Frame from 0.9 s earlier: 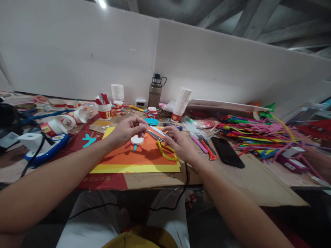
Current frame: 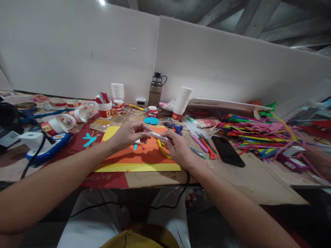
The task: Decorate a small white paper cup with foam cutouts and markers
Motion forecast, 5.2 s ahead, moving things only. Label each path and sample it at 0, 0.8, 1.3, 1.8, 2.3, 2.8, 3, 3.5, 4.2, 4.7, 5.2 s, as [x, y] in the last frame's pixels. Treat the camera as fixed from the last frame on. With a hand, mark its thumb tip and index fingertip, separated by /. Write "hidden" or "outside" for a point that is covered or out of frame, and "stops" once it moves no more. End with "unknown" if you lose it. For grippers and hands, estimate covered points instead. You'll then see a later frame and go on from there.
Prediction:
white marker with teal tip: [158, 136] [192, 141] [195, 146] stops
pink marker: [200, 143] [201, 140] [201, 139] [161, 137] [153, 134] [175, 125] [162, 123] [149, 118] [146, 135] [151, 126] [164, 115]
small white paper cup with foam cutouts: [137, 142] [137, 142] [137, 142] [137, 142] [137, 142] [137, 142] [137, 142] [137, 142] [137, 142] [144, 131] [146, 124]
left hand: [153, 135]/[151, 134] [151, 134]/[151, 135] [151, 135]/[150, 138] [152, 132]/[154, 129] [151, 130]/[151, 134] [153, 136]/[155, 137] [158, 155]/[160, 156] [153, 146]/[153, 147] [137, 134]/[131, 138] [139, 120]/[133, 131] [144, 123]/[143, 127]
right hand: [163, 139]/[160, 139] [194, 141]/[195, 141] [196, 139]/[201, 142] [164, 139]/[162, 137] [160, 137]/[159, 140] [178, 129]/[174, 133] [165, 127]/[164, 131] [151, 122]/[150, 124] [141, 136]/[146, 140] [150, 128]/[153, 131] [157, 117]/[158, 118]

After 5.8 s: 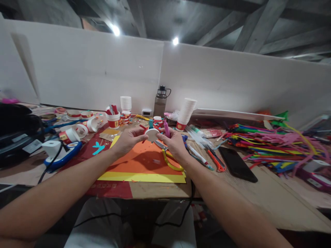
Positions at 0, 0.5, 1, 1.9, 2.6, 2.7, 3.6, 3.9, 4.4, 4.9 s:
pink marker: [167, 130] [166, 130] [164, 127] [171, 135] [172, 135] [169, 135] [178, 132] [177, 132] [176, 131] [167, 136]
left hand: [150, 136]/[147, 139] [148, 135]/[148, 137] [145, 129]/[145, 133] [147, 131]/[146, 136] [154, 131]/[155, 134] [153, 132]/[155, 135] [151, 133]/[152, 131] [146, 131]/[147, 131] [145, 131]/[146, 131] [152, 135]/[152, 136]
right hand: [155, 133]/[157, 133] [155, 133]/[157, 134] [163, 129]/[162, 125] [162, 133]/[157, 133] [162, 131]/[164, 130] [161, 132]/[163, 131] [170, 127]/[170, 127] [169, 127]/[170, 127] [168, 126]/[168, 129] [158, 134]/[159, 134]

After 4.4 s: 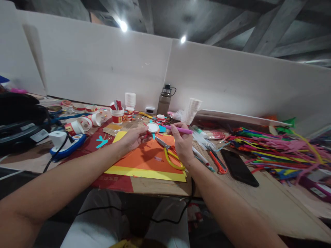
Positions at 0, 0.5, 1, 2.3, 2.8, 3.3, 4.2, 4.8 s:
pink marker: [180, 130] [171, 134] [170, 134] [170, 134] [170, 134] [170, 135] [174, 134] [169, 138]
small white paper cup with foam cutouts: [153, 127] [157, 132] [158, 133] [158, 135] [157, 132] stops
left hand: [148, 128]/[149, 129] [155, 132]/[155, 134] [157, 133]/[156, 135] [158, 134]/[157, 136] [157, 132]/[155, 133] [154, 130]/[152, 130] [156, 133]/[155, 133] [156, 132]/[154, 132]
right hand: [172, 125]/[171, 127] [161, 132]/[163, 132] [161, 131]/[163, 132] [161, 132]/[163, 132] [162, 132]/[163, 134] [162, 132]/[164, 135] [166, 130]/[167, 131] [160, 135]/[161, 137]

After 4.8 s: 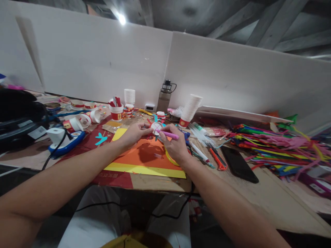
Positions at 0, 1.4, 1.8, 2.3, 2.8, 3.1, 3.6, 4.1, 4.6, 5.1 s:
pink marker: [169, 134] [170, 133] [168, 135] [169, 134] [167, 134] [172, 132] [175, 131] [171, 133] [171, 133] [173, 131]
right hand: [160, 131]/[161, 134] [162, 130]/[163, 133] [159, 134]/[162, 136] [160, 132]/[161, 133] [159, 132]/[160, 133] [163, 129]/[164, 131] [165, 127]/[166, 129] [161, 130]/[162, 130] [161, 130]/[162, 129] [164, 128]/[165, 129]

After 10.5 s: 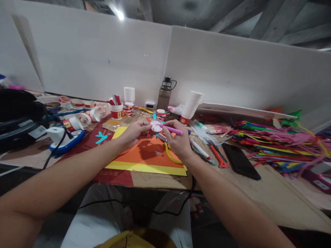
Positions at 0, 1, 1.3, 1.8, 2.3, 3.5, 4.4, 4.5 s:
pink marker: [172, 130] [172, 130] [171, 130] [175, 128] [174, 129] [155, 146] stops
small white paper cup with foam cutouts: [156, 126] [157, 126] [156, 125] [157, 125] [158, 127] [151, 121] [155, 127] [155, 127]
left hand: [154, 125]/[152, 127] [155, 125]/[152, 127] [154, 125]/[152, 127] [155, 125]/[152, 127] [156, 127]/[153, 128] [148, 119]/[148, 121] [158, 133]/[156, 125] [158, 133]/[156, 126]
right hand: [162, 127]/[163, 127] [163, 127]/[163, 129] [163, 128]/[163, 130] [166, 126]/[166, 128] [166, 125]/[166, 127] [158, 130]/[157, 129] [159, 131]/[158, 134] [158, 131]/[157, 134]

